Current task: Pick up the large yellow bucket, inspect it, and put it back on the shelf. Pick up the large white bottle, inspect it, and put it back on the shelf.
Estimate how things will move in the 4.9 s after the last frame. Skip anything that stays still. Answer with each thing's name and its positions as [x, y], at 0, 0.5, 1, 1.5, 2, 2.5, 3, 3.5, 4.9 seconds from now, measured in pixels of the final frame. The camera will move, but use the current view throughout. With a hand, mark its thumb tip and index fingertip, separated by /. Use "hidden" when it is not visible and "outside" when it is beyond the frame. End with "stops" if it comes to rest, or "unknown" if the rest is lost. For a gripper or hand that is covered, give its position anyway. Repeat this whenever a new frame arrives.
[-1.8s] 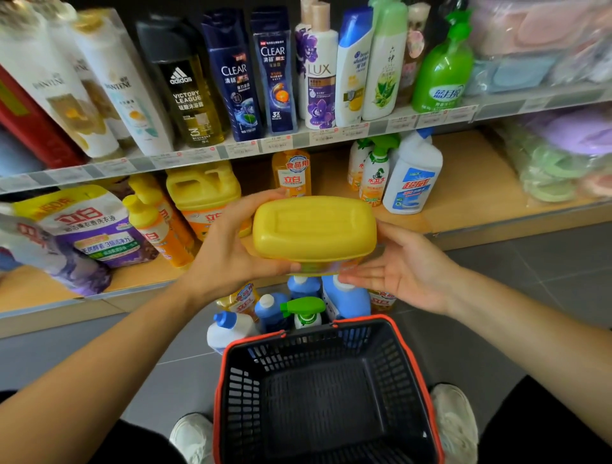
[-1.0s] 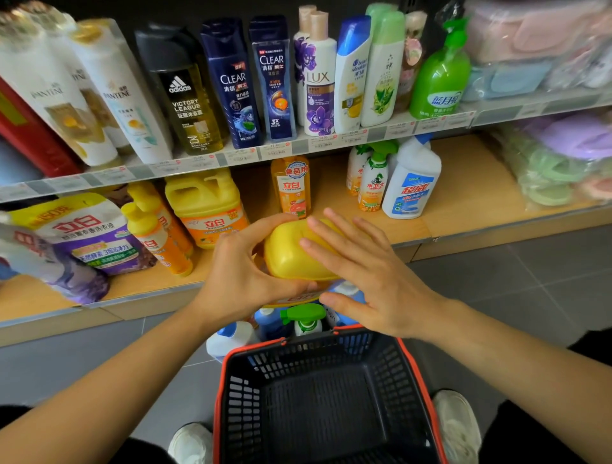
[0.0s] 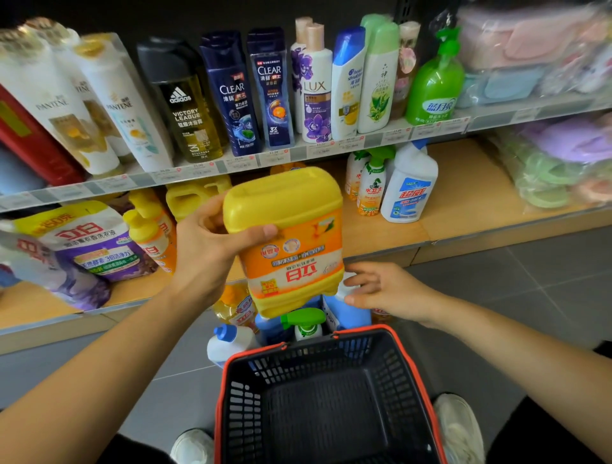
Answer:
large yellow detergent jug: [289, 244] [292, 238] [287, 240] [360, 236] [425, 261] [406, 276] [411, 278] stops
white cleaner bottle with blue cap: [410, 185] [410, 185] [410, 185] [410, 185] [410, 185] [410, 185] [415, 170] [418, 174] [398, 370]
left hand: [276, 231]/[254, 194] [243, 226]/[240, 209] [250, 251]/[250, 246] [310, 294]/[311, 274] [319, 339]/[320, 317] [334, 309]/[329, 302] [384, 284]/[368, 272] [380, 282]/[364, 278] [342, 252]/[347, 230]
right hand: [345, 301]/[338, 271] [353, 262]/[349, 258] [334, 246]/[345, 206] [354, 224]/[346, 181] [408, 250]/[407, 228] [395, 283]/[395, 263] [406, 199]/[427, 183] [403, 198]/[426, 178] [373, 313]/[355, 264]

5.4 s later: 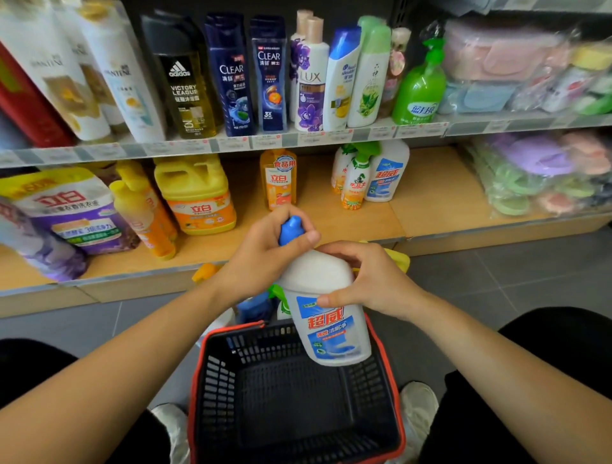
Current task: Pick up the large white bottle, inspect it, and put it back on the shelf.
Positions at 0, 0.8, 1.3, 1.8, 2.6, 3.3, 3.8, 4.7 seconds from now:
white cleaner bottle with blue cap: [323, 301] [375, 266] [374, 250] [344, 215] [335, 216] [349, 231] [315, 210] [333, 200]
left hand: [316, 234]/[310, 233] [309, 203]/[318, 224] [303, 208]/[323, 208] [314, 231]/[318, 230] [314, 238]/[310, 199] [327, 227]/[339, 195] [310, 190]/[309, 180] [297, 214]/[286, 166]
right hand: [318, 299]/[314, 252] [327, 288]/[324, 243] [337, 263]/[339, 223] [345, 224]/[347, 205] [335, 249]/[345, 204] [327, 245]/[338, 202] [289, 233]/[298, 190] [325, 208]/[334, 170]

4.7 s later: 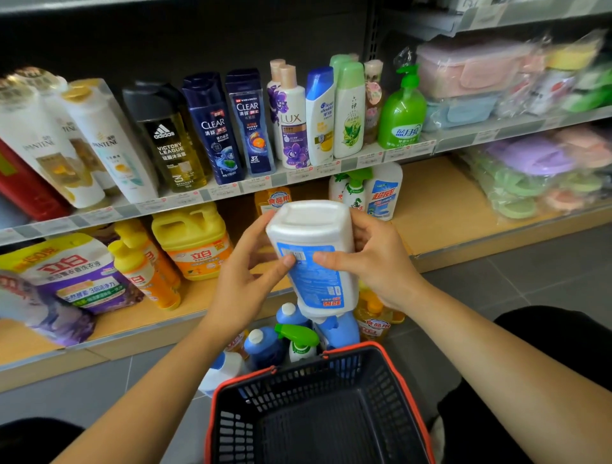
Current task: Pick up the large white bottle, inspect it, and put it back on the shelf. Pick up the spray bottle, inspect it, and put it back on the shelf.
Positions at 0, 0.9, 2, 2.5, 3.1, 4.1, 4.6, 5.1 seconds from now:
white cleaner bottle with blue cap: [316, 258] [346, 244] [407, 341] [423, 341] [436, 346] stops
spray bottle with green trigger: [355, 193] [355, 193] [355, 193] [355, 193] [353, 197] [353, 213] [336, 303] [332, 399]
left hand: [291, 259]/[274, 212] [291, 249]/[288, 242] [344, 310]/[344, 289] [353, 296]/[352, 291] [353, 293]/[346, 301] [344, 304]/[347, 284] [304, 271]/[292, 236] [274, 296]/[271, 273]
right hand: [317, 252]/[322, 211] [382, 242]/[394, 231] [406, 346]/[408, 313] [429, 333]/[418, 315] [346, 212]/[362, 192] [347, 241]/[353, 212] [329, 290]/[326, 249] [323, 338]/[308, 300]

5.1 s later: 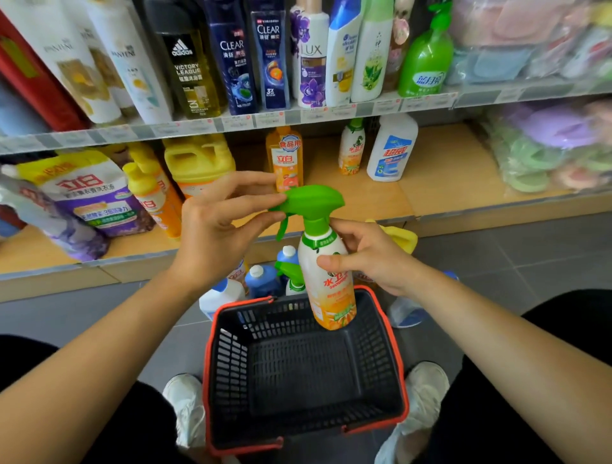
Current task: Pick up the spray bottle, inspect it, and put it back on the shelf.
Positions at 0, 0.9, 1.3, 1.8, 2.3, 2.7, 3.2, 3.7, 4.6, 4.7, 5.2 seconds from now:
spray bottle with green trigger: [324, 265] [323, 258] [308, 248] [301, 223] [290, 235] [283, 240] [283, 240] [283, 241] [312, 211] [319, 204] [310, 220]
left hand: [279, 211]/[278, 189] [291, 217]/[289, 192] [295, 212]/[299, 201] [262, 190]/[260, 191] [275, 192]/[280, 193] [263, 185]/[290, 185] [272, 188]/[283, 182] [277, 190]/[288, 193] [297, 244]/[300, 243] [311, 265]/[310, 250] [298, 240]/[276, 204]
right hand: [319, 259]/[309, 226] [314, 254]/[308, 221] [305, 276]/[305, 234] [295, 258]/[317, 219] [280, 272]/[300, 234] [279, 274]/[285, 244] [278, 273]/[282, 241] [276, 274]/[280, 242] [308, 233]/[309, 221] [314, 227]/[314, 217] [321, 233]/[332, 233]

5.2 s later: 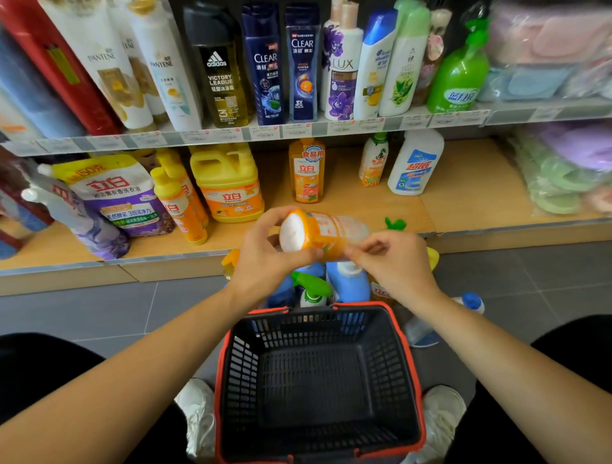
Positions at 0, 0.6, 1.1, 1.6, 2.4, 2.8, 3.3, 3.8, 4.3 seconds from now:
spray bottle with green trigger: [335, 235] [329, 256] [341, 253] [349, 244] [311, 227] [270, 234] [280, 268] [273, 260] [273, 260]
left hand: [322, 256]/[300, 218] [319, 230]/[322, 221] [328, 259]/[336, 235] [326, 289]/[312, 236] [290, 213]/[286, 196] [268, 220]/[263, 202] [286, 266]/[288, 252] [329, 267]/[314, 256] [318, 264]/[311, 260]
right hand: [345, 248]/[356, 250] [326, 290]/[330, 228] [327, 280]/[333, 221] [341, 245]/[360, 193] [351, 253]/[352, 243] [344, 267]/[342, 247] [345, 269]/[342, 250] [356, 222]/[359, 212] [358, 176]/[378, 168]

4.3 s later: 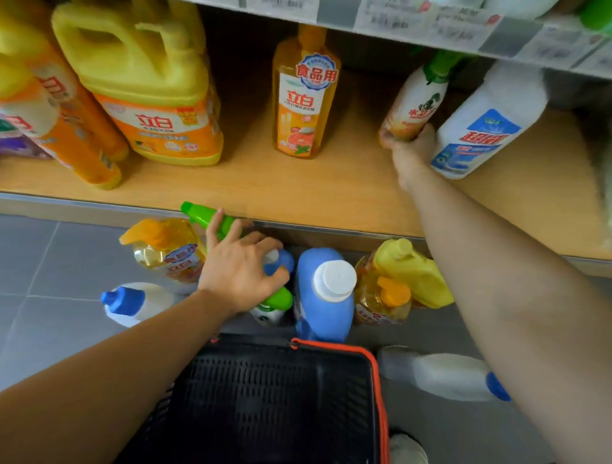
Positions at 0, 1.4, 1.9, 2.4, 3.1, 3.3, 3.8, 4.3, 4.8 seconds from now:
spray bottle with green trigger: [416, 102] [377, 174] [394, 279] outside outside hidden outside outside outside
left hand: [284, 267]/[277, 251] [291, 273]/[283, 248] [267, 199]/[275, 141] [183, 271]/[219, 228] [201, 284]/[183, 212] [161, 280]/[144, 210] [225, 282]/[145, 210] [306, 430]/[327, 324] outside/[329, 368]
right hand: [381, 130]/[414, 124] [354, 199]/[393, 149] [365, 295]/[403, 187] [318, 437]/[358, 310] [325, 436]/[334, 296] outside/[321, 309] outside/[335, 314] [373, 367]/[352, 341] [394, 311]/[370, 322]

